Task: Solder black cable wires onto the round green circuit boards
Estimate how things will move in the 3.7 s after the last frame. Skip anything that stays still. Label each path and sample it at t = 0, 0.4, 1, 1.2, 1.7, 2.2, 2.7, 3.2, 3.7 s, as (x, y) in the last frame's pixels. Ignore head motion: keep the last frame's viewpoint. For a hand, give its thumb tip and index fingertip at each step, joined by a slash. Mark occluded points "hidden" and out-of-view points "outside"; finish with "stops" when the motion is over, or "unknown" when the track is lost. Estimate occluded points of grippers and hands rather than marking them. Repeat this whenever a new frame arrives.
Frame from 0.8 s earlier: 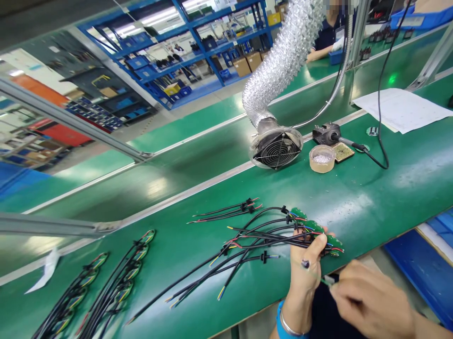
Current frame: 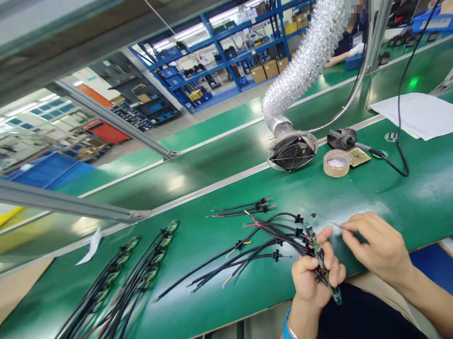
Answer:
bunch of round green circuit boards with black cables: (316, 252) (309, 252) (310, 248) (313, 244) (306, 239) (291, 235) (281, 243) (276, 250) (276, 246)
small thin screwdriver: (333, 220) (314, 203) stops
left hand: (320, 258)/(330, 232) (312, 254)/(328, 233) (323, 254)/(322, 247) (329, 250)/(321, 235) (314, 238)/(310, 229) (305, 237)/(294, 217) (288, 243)/(287, 234) (279, 245)/(289, 235) (276, 245)/(278, 243)
right hand: (347, 228)/(346, 234) (342, 241)/(337, 242) (328, 254)/(324, 259) (334, 252)/(328, 257) (327, 258)/(334, 264) (310, 235)/(310, 235) (270, 228)/(276, 229) (280, 246)/(276, 230) (288, 233)/(282, 235)

